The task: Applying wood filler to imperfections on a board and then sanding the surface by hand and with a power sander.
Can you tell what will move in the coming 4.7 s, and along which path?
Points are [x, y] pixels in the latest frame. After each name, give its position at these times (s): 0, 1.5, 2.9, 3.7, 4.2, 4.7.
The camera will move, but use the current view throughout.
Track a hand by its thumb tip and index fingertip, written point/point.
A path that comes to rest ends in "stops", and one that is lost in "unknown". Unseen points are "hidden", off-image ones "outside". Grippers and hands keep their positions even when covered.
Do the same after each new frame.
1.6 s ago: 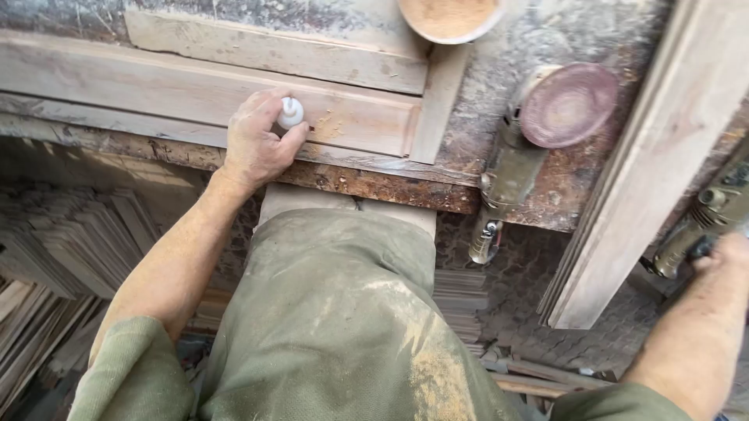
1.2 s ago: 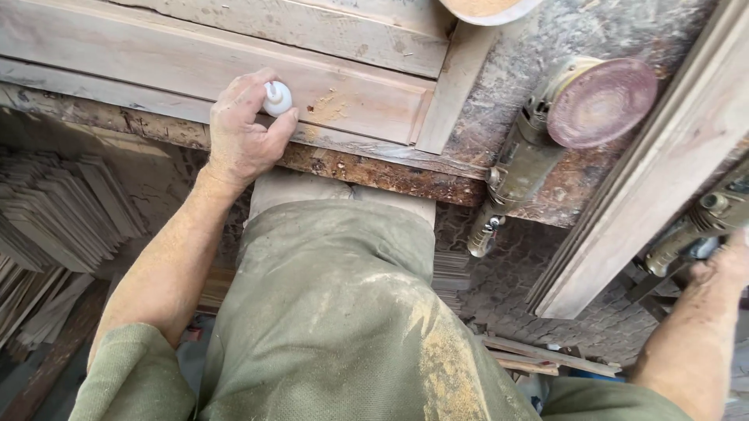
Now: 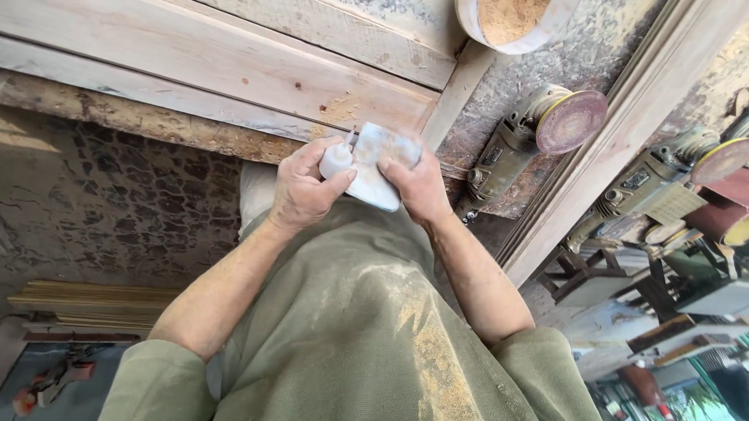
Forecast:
small white glue bottle: [336, 160] [277, 87] [311, 53] [304, 33] [195, 2] [201, 7]
folded pale blue sandpaper: [380, 166] [382, 93] [393, 111] [403, 111] [388, 72] [346, 57]
left hand: [358, 177]/[348, 149] [296, 95]/[291, 75] [299, 61]/[294, 58] [308, 35]/[294, 38] [221, 6]/[202, 6] [227, 7]/[207, 15]
right hand: [376, 170]/[386, 144] [377, 89]/[385, 81] [394, 109]/[394, 98] [404, 108]/[405, 100] [392, 72]/[388, 67] [356, 57]/[350, 55]

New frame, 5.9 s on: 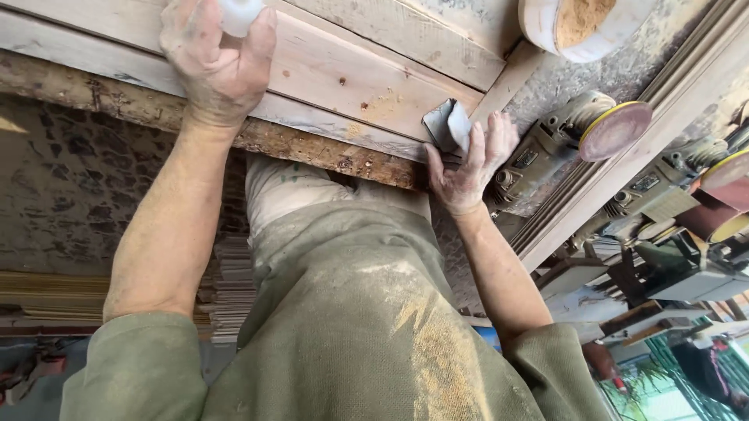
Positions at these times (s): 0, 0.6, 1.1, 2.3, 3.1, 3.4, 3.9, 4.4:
small white glue bottle: [238, 13] [267, 143] [273, 142] [309, 131] [331, 145] [335, 146] [294, 122] [137, 28]
folded pale blue sandpaper: [447, 126] [452, 129] [396, 132] [424, 135] [425, 137] [425, 137] [424, 140] [253, 93]
left hand: [266, 14]/[249, 11] [293, 143]/[273, 131] [291, 149]/[278, 139] [330, 135]/[307, 139] [346, 153]/[325, 154] [351, 155]/[329, 156] [305, 121]/[290, 124] [126, 7]/[127, 15]
right hand: [428, 140]/[470, 128] [445, 136]/[488, 103] [398, 131]/[388, 111] [419, 152]/[418, 120] [422, 147]/[416, 120] [423, 147]/[417, 121] [417, 155]/[421, 119] [290, 109]/[261, 71]

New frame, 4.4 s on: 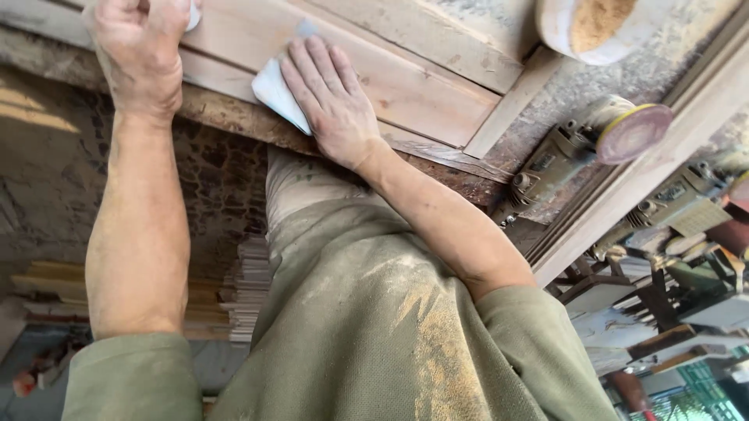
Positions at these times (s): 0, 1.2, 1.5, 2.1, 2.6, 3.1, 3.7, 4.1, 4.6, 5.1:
small white glue bottle: [191, 14] [337, 122] [339, 125] [342, 139] [117, 128] outside outside outside outside outside
folded pale blue sandpaper: [284, 82] [450, 137] [448, 138] [445, 138] [203, 41] outside outside outside outside outside
left hand: outside/[184, 2] [353, 128]/[327, 134] [354, 133]/[331, 136] [359, 148]/[338, 147] [132, 133]/[129, 132] outside outside outside outside outside
right hand: [317, 99]/[294, 62] [444, 150]/[447, 121] [444, 149]/[447, 121] [435, 165]/[449, 121] [205, 91]/[186, 11] [186, 22]/outside [190, 19]/outside [191, 13]/outside outside [100, 52]/outside

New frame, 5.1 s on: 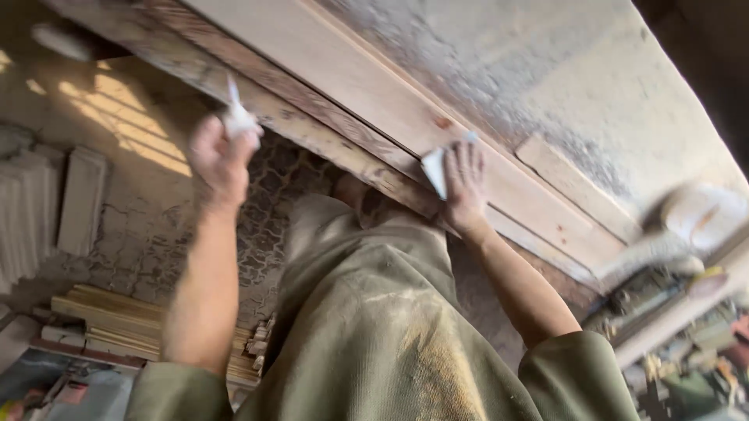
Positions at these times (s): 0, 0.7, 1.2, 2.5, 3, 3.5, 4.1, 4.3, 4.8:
small white glue bottle: [240, 122] [237, 233] [285, 185] [187, 86] [277, 137] [400, 195] [357, 244] [339, 265] [366, 300]
folded pale blue sandpaper: [444, 165] [207, 18] [468, 180] [326, 77] [323, 101] [555, 242] [462, 202] [576, 246] [452, 282]
left hand: [254, 134]/[250, 132] [240, 238]/[238, 228] [304, 193]/[292, 184] [202, 98]/[203, 75] [302, 152]/[303, 131] [424, 211]/[429, 197] [393, 267]/[385, 252] [371, 296]/[361, 284] [389, 334]/[387, 324]
right hand: [426, 194]/[445, 150] [214, 31]/outside [455, 210]/[484, 167] [355, 89]/[353, 68] [366, 139]/[356, 99] [553, 245]/[588, 247] [483, 235]/[497, 209] [558, 262]/[584, 252] [471, 310]/[466, 299]

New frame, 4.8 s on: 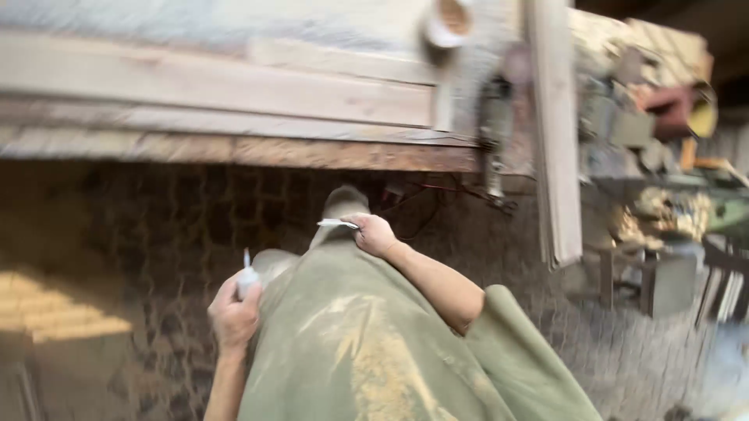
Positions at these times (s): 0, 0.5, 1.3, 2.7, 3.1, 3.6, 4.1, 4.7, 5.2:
small white glue bottle: [247, 282] [355, 191] [453, 175] [524, 107] stops
folded pale blue sandpaper: [338, 223] [525, 160] [522, 153] stops
olive power disc sander: [495, 117] [495, 117] [495, 117] [505, 101] [419, 196] [223, 191] [116, 162] [85, 104] outside
left hand: [258, 283]/[248, 273] [395, 194]/[387, 176] [501, 173]/[501, 151] [321, 260]/[309, 262] [272, 306]/[266, 308] [264, 261]/[264, 243] [184, 245]/[172, 235] [117, 203]/[119, 197] outside
right hand: [358, 228]/[345, 221] [535, 164]/[538, 165] [520, 170]/[518, 147] [485, 117]/[506, 104] [418, 210]/[422, 193] [219, 243]/[192, 211] [63, 167]/[79, 156] [34, 85]/[36, 76] outside

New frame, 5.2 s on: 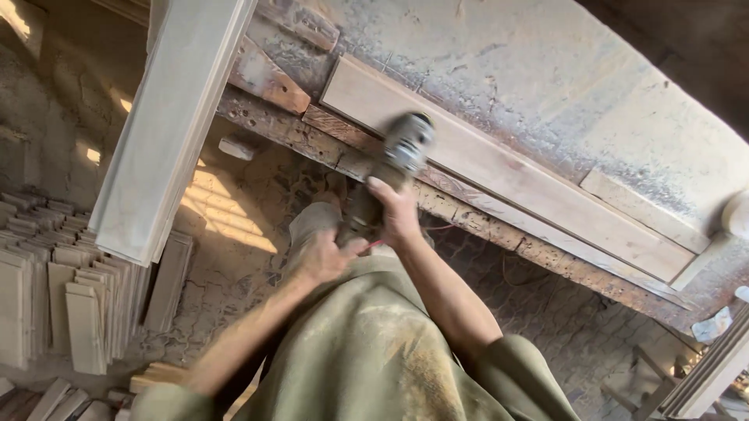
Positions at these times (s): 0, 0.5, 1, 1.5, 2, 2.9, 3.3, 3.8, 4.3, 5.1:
olive power disc sander: [386, 175] [406, 167] [339, 137] [539, 227] [422, 167] [340, 143] [451, 204] [482, 219] [340, 168] [628, 297]
left hand: [369, 243]/[354, 242] [373, 231]/[365, 242] [336, 212]/[338, 232] [495, 267]/[466, 268] [395, 227]/[377, 235] [334, 219]/[331, 231] [417, 260]/[395, 267] [445, 263]/[416, 267] [324, 232]/[330, 257] [592, 331]/[572, 328]
right hand: [371, 180]/[379, 170] [381, 177]/[387, 164] [325, 164]/[333, 148] [518, 228]/[519, 213] [404, 180]/[411, 163] [322, 167]/[332, 149] [431, 218]/[432, 204] [459, 227]/[463, 215] [320, 194]/[332, 180] [601, 296]/[597, 285]

